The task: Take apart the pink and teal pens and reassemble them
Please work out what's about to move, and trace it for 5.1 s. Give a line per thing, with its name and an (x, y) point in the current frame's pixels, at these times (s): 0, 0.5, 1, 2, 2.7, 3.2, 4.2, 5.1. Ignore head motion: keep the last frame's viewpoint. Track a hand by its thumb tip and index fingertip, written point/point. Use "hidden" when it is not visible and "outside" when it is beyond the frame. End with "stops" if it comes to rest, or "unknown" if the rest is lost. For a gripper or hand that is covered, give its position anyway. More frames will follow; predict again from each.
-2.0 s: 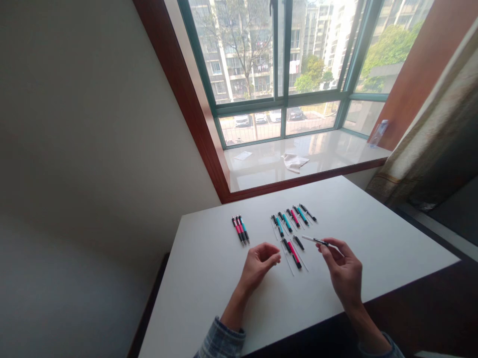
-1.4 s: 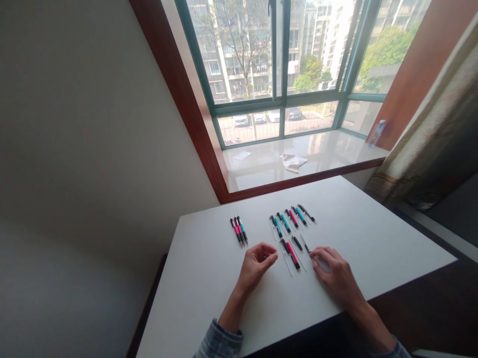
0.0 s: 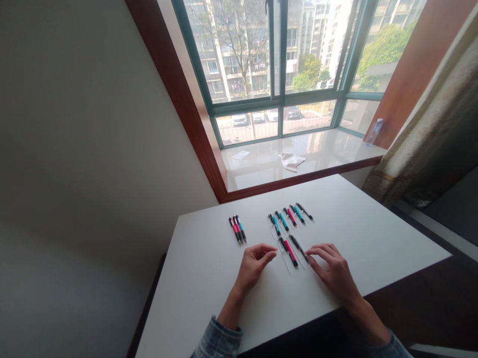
pink pen barrel: (235, 228) (235, 228) (235, 228) (235, 228) (235, 228) (234, 228) (236, 217) (270, 224)
black pen grip section: (238, 239) (238, 239) (238, 239) (238, 239) (238, 239) (237, 239) (245, 213) (276, 222)
left hand: (278, 253)/(278, 253) (287, 269)/(288, 271) (275, 252)/(275, 256) (260, 244)/(263, 250) (223, 215)/(224, 210) (227, 231)/(237, 229) (237, 220)/(242, 218) (272, 227)/(275, 223)
right hand: (310, 258)/(306, 256) (290, 273)/(286, 271) (300, 245)/(294, 244) (304, 240)/(300, 238) (304, 238)/(301, 235) (308, 238)/(305, 236) (320, 221)/(319, 226) (280, 214)/(293, 223)

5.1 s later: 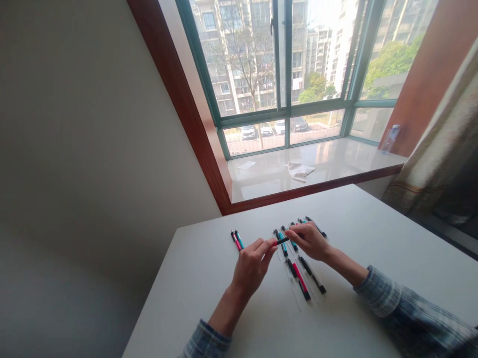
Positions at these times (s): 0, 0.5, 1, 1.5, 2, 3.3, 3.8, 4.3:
pink pen barrel: (274, 244) (272, 245) (270, 245) (270, 250) (271, 252) (270, 252) (277, 255) (284, 263)
black pen grip section: (282, 241) (281, 241) (278, 239) (279, 243) (279, 246) (275, 243) (287, 249) (290, 259)
left hand: (276, 248)/(280, 243) (273, 248)/(279, 247) (272, 247)/(278, 249) (273, 248)/(278, 256) (272, 251)/(277, 263) (275, 253)/(279, 253) (280, 259)/(283, 265) (288, 265)/(287, 277)
right hand: (286, 232)/(303, 244) (284, 233)/(297, 243) (285, 240)/(281, 236) (288, 242)/(285, 239) (287, 244)/(285, 239) (310, 259)/(305, 252) (288, 262)/(307, 271) (291, 254)/(304, 266)

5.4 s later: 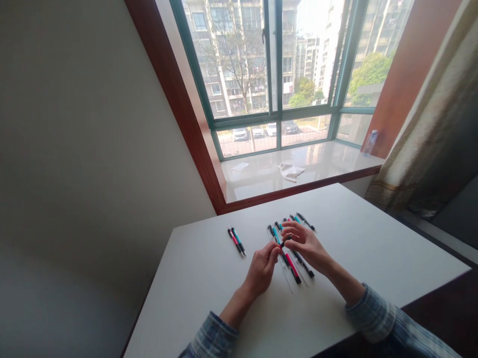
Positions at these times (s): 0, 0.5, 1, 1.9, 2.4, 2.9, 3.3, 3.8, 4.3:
pink pen barrel: (278, 250) (275, 252) (275, 261) (275, 254) (267, 249) (269, 253) (266, 250) (268, 251) (275, 259)
black pen grip section: (283, 244) (281, 244) (282, 245) (272, 224) (311, 238) (309, 254) stops
left hand: (279, 248)/(282, 259) (276, 250)/(279, 261) (277, 248)/(282, 266) (272, 250)/(281, 252) (269, 248)/(273, 247) (273, 252)/(275, 254) (269, 247)/(272, 249) (272, 250)/(273, 250) (279, 259)/(281, 259)
right hand: (285, 245)/(283, 228) (284, 247)/(282, 230) (286, 246)/(279, 225) (273, 228)/(267, 203) (305, 239)/(309, 231) (314, 256)/(314, 248) (310, 255)/(310, 251) (308, 255)/(308, 252) (285, 260)/(282, 250)

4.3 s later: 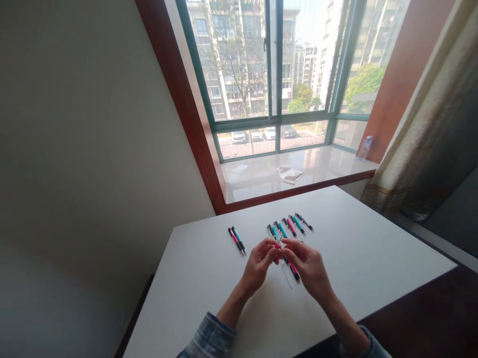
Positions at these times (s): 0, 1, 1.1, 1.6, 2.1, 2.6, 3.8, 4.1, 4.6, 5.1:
pink pen barrel: (276, 250) (262, 251) (261, 251) (253, 246) (253, 243) (254, 245) (263, 250) (264, 252) (265, 250) (262, 247)
thin pen ink refill: (281, 251) (278, 252) (278, 254) (278, 261) (314, 261) stops
left hand: (280, 248)/(282, 249) (279, 249)/(281, 249) (280, 250)/(281, 252) (269, 240)/(270, 245) (269, 240)/(270, 242) (271, 241)/(271, 245) (278, 247)/(280, 255) (280, 251)/(281, 262) (280, 251)/(285, 252) (275, 245)/(279, 241)
right hand: (286, 250)/(283, 242) (283, 257)/(278, 254) (280, 260)/(276, 257) (286, 275)/(285, 273) (316, 263)/(312, 259) (324, 273)/(321, 266) (294, 262)/(290, 248) (283, 261)/(276, 250) (293, 256)/(286, 242) (307, 251)/(298, 239)

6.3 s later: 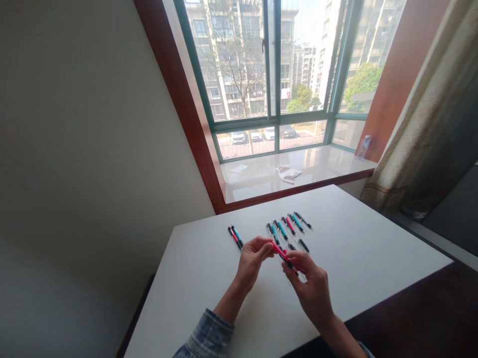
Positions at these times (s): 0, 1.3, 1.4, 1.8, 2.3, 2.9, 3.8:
pink pen barrel: (283, 256) (320, 250) (317, 251) (312, 254) stops
left hand: (274, 244)/(273, 244) (281, 254)/(279, 255) (281, 254)/(279, 255) (282, 253)/(279, 256) (283, 253)/(280, 255) (287, 261)/(286, 264) (277, 248)/(277, 250)
right hand: (285, 265)/(286, 259) (323, 257)/(321, 253) (322, 260)/(319, 255) (321, 267)/(315, 261) (319, 265)/(313, 260) (289, 269)/(285, 264) (306, 240)/(303, 240)

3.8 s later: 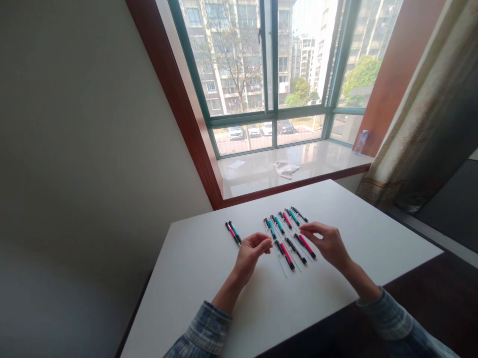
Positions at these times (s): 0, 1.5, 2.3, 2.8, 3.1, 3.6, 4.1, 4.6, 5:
right hand: (302, 233)/(299, 233) (304, 240)/(302, 239) (304, 242)/(302, 242) (304, 239)/(304, 243) (303, 245)/(300, 247) (302, 246)/(297, 249) (307, 233)/(305, 234) (308, 235)/(305, 233) (305, 238)/(302, 231)

